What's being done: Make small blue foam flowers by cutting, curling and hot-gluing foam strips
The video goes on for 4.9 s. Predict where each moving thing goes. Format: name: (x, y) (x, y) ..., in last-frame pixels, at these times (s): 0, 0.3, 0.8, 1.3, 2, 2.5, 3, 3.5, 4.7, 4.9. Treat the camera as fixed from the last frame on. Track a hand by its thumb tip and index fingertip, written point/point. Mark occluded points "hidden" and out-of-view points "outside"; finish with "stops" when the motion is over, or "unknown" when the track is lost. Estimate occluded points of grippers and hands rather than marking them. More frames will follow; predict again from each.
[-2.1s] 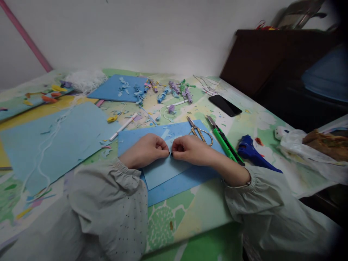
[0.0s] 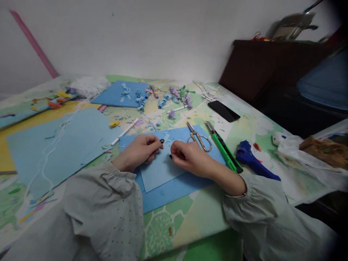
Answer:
small light blue foam piece: (163, 144) (170, 147) (172, 147) (171, 149) (176, 140) (178, 137) (179, 138) (179, 136) hidden hidden
short light blue foam strip: (166, 138) (166, 138) (166, 138) (166, 138) (166, 138) (166, 138) (166, 138) (164, 138) (173, 141) (174, 144)
left hand: (166, 143)/(163, 149) (174, 150)/(174, 152) (171, 152)/(171, 153) (171, 152)/(170, 153) (168, 146)/(166, 146) (162, 138)/(158, 141) (152, 138)/(157, 135) (157, 140)/(159, 139) (174, 140)/(176, 141) (179, 145)/(182, 150)
right hand: (175, 157)/(174, 157) (176, 153)/(175, 154) (178, 146)/(178, 150) (176, 152)/(174, 153) (184, 143)/(181, 145) (185, 141)/(182, 143) (187, 140)/(182, 142) (185, 138)/(183, 146) (179, 142)/(172, 144) (179, 143)/(177, 145)

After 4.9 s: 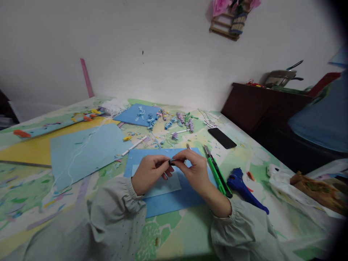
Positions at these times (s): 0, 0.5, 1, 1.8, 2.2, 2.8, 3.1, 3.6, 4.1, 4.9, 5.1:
left hand: (175, 162)/(177, 167) (178, 171)/(177, 171) (177, 168)/(175, 175) (175, 166)/(176, 163) (172, 161)/(173, 158) (173, 160)/(173, 157) (174, 165)/(172, 158) (172, 161)/(169, 156) (172, 162)/(169, 159) (171, 160)/(170, 158) (172, 159)/(170, 158)

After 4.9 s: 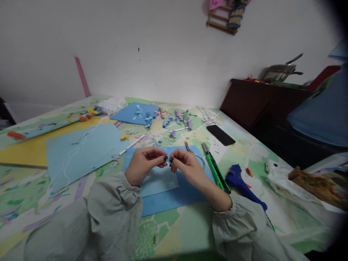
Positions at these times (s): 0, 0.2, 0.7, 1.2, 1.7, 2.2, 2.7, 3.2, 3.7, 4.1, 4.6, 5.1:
gold-handled scissors: (190, 149) (190, 149) (190, 149) (190, 149) (191, 154) (182, 148) (165, 166) (163, 166) (162, 165) (161, 165) (185, 150) (198, 154)
short light blue foam strip: (168, 157) (168, 157) (168, 159) (164, 150) (160, 146) (156, 142) (157, 143) (156, 143) (156, 143) (155, 143) (148, 138) (165, 151)
left hand: (168, 158)/(167, 156) (169, 157)/(167, 156) (171, 160)/(168, 163) (165, 152)/(162, 158) (163, 147)/(159, 151) (157, 143)/(155, 147) (158, 145)/(158, 149) (158, 146)/(158, 150) (158, 146)/(157, 151) (159, 146)/(158, 151) (151, 141)/(148, 145) (167, 152)/(164, 157)
right hand: (171, 160)/(170, 162) (170, 161)/(169, 163) (173, 165)/(170, 167) (179, 154)/(179, 160) (195, 160)/(198, 155) (179, 151)/(181, 159) (161, 168)/(167, 179) (156, 168)/(166, 179) (155, 169)/(166, 179) (154, 169)/(166, 179) (184, 154)/(188, 158) (181, 152)/(178, 151)

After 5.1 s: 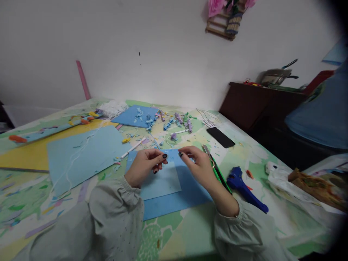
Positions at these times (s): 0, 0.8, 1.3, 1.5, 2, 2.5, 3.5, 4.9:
short light blue foam strip: (167, 154) (172, 161) (160, 160) (162, 159) (167, 157) (171, 160) stops
left hand: (169, 155)/(166, 160) (175, 163)/(173, 165) (159, 158)/(160, 158) (162, 161)/(161, 159) (166, 159)/(165, 160) (173, 163)/(170, 161) (174, 166)/(171, 161) (173, 163)/(174, 162)
right hand: (183, 155)/(180, 154) (175, 163)/(173, 165) (178, 161)/(176, 163) (177, 165)/(174, 166) (176, 162)/(173, 155) (174, 163)/(172, 158) (181, 159)/(175, 161) (175, 162)/(177, 160)

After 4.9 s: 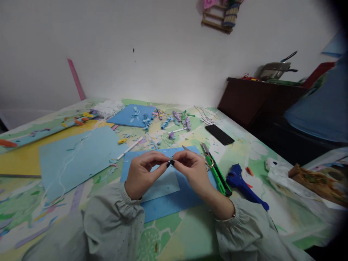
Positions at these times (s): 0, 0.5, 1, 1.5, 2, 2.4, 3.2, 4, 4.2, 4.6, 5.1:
left hand: (170, 163)/(171, 162) (172, 163)/(167, 161) (173, 165)/(170, 162) (171, 164)/(170, 164) (169, 163)/(168, 164) (169, 163)/(168, 164) (169, 166)/(169, 167) (172, 167)/(173, 167) (169, 163)/(169, 165) (165, 175)/(163, 174) (173, 165)/(175, 160)
right hand: (172, 163)/(174, 161) (174, 164)/(177, 164) (174, 165)/(180, 166) (173, 165)/(179, 165) (175, 161)/(179, 157) (177, 155)/(176, 154) (171, 161)/(172, 165) (169, 168)/(172, 172) (181, 160)/(178, 161) (197, 161)/(197, 157) (197, 161)/(199, 155)

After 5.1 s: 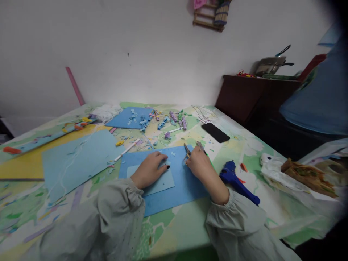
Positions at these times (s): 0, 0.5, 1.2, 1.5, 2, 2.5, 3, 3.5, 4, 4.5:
gold-handled scissors: (188, 152) (187, 153) (187, 152) (188, 147) (170, 153) (158, 155) (160, 150) (160, 152) stops
left hand: (167, 164)/(169, 159) (169, 163)/(169, 162) (168, 164)/(169, 162) (169, 161)/(167, 161) (162, 162)/(160, 159) (156, 166)/(157, 161) (162, 166)/(163, 164) (161, 165)/(162, 163) (162, 171)/(162, 168) (159, 162)/(155, 161)
right hand: (191, 159)/(194, 153) (191, 157)/(193, 151) (193, 156)/(193, 149) (190, 152)/(191, 147) (166, 162)/(171, 155) (161, 168)/(164, 159) (160, 164)/(166, 157) (163, 166)/(166, 156) stops

